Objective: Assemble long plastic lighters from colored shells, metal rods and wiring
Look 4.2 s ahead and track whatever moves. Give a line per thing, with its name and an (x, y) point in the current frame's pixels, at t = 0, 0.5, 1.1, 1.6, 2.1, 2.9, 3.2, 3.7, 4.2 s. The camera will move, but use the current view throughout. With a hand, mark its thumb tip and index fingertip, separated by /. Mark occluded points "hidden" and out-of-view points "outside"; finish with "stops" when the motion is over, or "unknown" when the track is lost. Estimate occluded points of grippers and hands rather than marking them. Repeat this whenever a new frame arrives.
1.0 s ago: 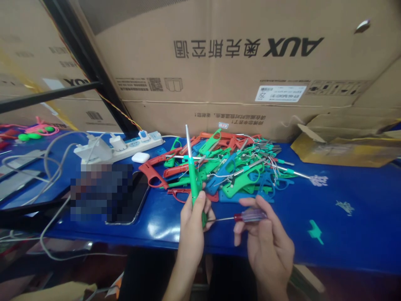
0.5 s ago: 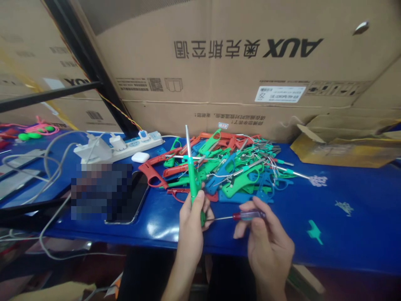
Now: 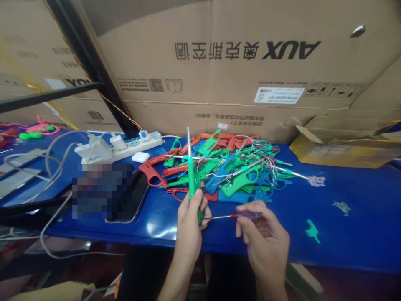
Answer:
green long lighter: (192, 182) (191, 181) (186, 182) (155, 201) (230, 200) (276, 186) (274, 187) (286, 189) (303, 196)
purple-handled screwdriver: (239, 216) (238, 215) (241, 209) (211, 210) stops
left hand: (204, 187)/(207, 188) (203, 187)/(205, 188) (200, 189)/(202, 191) (164, 214)/(182, 218) (228, 251)/(217, 209) (160, 210)/(169, 203) (158, 214)/(165, 205) (141, 203)/(122, 194) (128, 209)/(105, 191)
right hand: (238, 214)/(242, 208) (241, 213)/(240, 208) (251, 205)/(249, 201) (214, 213)/(210, 209) (217, 238)/(210, 212) (277, 204)/(271, 204) (275, 205)/(270, 203) (283, 207)/(277, 207) (287, 207)/(278, 213)

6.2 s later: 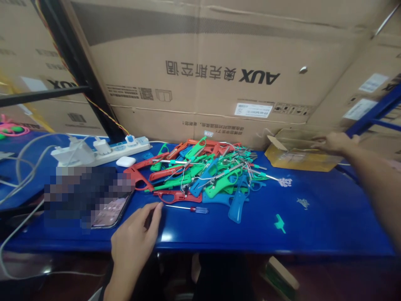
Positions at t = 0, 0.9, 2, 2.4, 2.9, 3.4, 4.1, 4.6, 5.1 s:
blue lighter shell half: (204, 178) (204, 178) (212, 154) (200, 153) (190, 152) (196, 232) (192, 205) (188, 209) (188, 209)
blue lighter shell half: (237, 206) (237, 206) (237, 206) (237, 206) (237, 206) (237, 206) (237, 206) (248, 212) (241, 204)
blue lighter shell half: (217, 198) (217, 198) (217, 198) (217, 198) (217, 198) hidden hidden (230, 196) (219, 178)
metal rod with green collar and wires: hidden (162, 159) (162, 159) (162, 159) (162, 159) (162, 159) (162, 159) (162, 159) (212, 144)
left hand: (159, 208)/(159, 207) (179, 135)/(178, 141) (208, 170)/(205, 147) (200, 161)/(204, 150) (204, 162)/(209, 152) (201, 174)/(207, 162) (207, 174)/(203, 167) (206, 170)/(203, 161) (200, 162)/(204, 153)

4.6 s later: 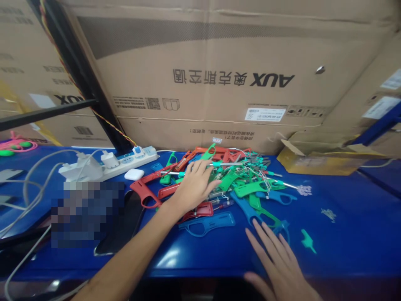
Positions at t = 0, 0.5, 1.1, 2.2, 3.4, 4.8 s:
blue lighter shell half: (210, 224) (210, 224) (210, 224) (210, 224) (214, 241) (213, 240)
blue lighter shell half: (271, 227) (263, 219) (253, 208) (258, 208) stops
blue lighter shell half: (247, 209) (234, 188) (231, 187) (239, 190) stops
metal rod with green collar and wires: (175, 174) (227, 155) (213, 141) (133, 271) (150, 255) (153, 254)
left hand: (221, 182)/(216, 171) (216, 174)/(219, 165) (206, 171)/(199, 158) (174, 265)/(189, 249) (190, 252)/(196, 244) (193, 241)/(199, 239)
right hand: (245, 267)/(246, 231) (232, 219)/(231, 195) (239, 209)/(239, 191) (209, 266)/(206, 220) (231, 243)/(226, 243) (228, 242)/(222, 243)

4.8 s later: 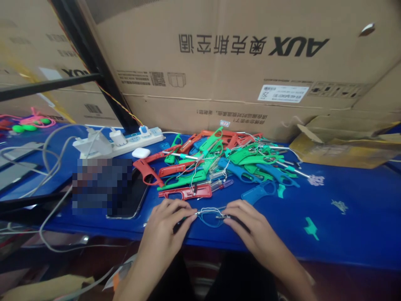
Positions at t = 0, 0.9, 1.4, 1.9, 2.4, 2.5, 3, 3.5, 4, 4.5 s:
right hand: (226, 220)/(220, 220) (227, 217)/(225, 221) (228, 215)/(227, 217) (230, 211)/(230, 211) (229, 215)/(227, 217) (229, 218)/(225, 217) (231, 211)/(225, 201) (218, 198)/(216, 203) (210, 197)/(211, 202) (207, 190)/(205, 191)

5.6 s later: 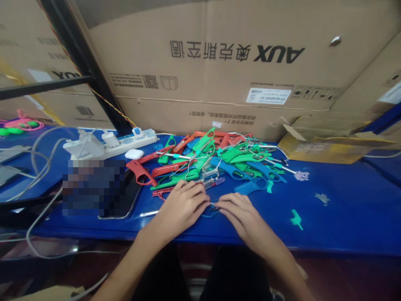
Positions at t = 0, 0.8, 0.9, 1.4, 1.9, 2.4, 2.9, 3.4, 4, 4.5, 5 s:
metal rod with green collar and wires: (152, 213) (154, 214) (154, 212) (155, 212) (156, 208) (156, 209) (155, 205) (151, 209) (151, 212) (159, 204) (159, 204)
left hand: (210, 202)/(209, 203) (209, 200)/(209, 203) (209, 200)/(209, 203) (205, 198)/(210, 201) (204, 198)/(209, 202) (212, 199)/(212, 199) (189, 201)/(195, 198) (189, 203)/(193, 195) (181, 194)/(187, 189) (206, 180)/(208, 183) (210, 181)/(214, 177)
right hand: (222, 210)/(212, 209) (219, 213)/(211, 208) (219, 214)/(211, 207) (216, 217)/(212, 208) (215, 221)/(212, 208) (214, 223)/(212, 209) (216, 219)/(213, 203) (230, 212)/(228, 197) (225, 214)/(222, 206) (236, 203)/(231, 200) (238, 200)/(233, 199)

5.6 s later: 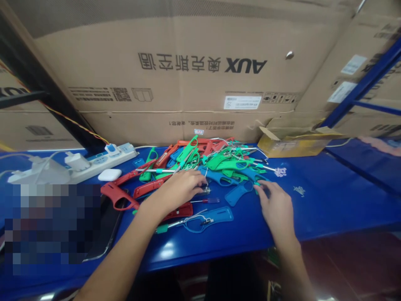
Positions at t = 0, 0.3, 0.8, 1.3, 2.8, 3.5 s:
blue lighter shell half: (206, 219) (206, 219) (206, 219) (199, 224) (201, 225) (202, 225)
metal rod with green collar and wires: (154, 231) (154, 231) (154, 231) (121, 234) (129, 238) (130, 236)
small green trigger piece: (257, 186) (243, 188) (225, 192) (197, 221) (202, 222) (203, 221)
left hand: (204, 189)/(206, 186) (227, 196)/(225, 184) (221, 187)/(225, 187) (187, 223)/(193, 220) (197, 218)/(196, 221) (197, 217)/(197, 219)
right hand: (257, 181)/(256, 183) (245, 184)/(249, 185) (221, 202)/(222, 200) (211, 222)/(210, 218) (215, 221)/(210, 223) (215, 219)/(209, 215)

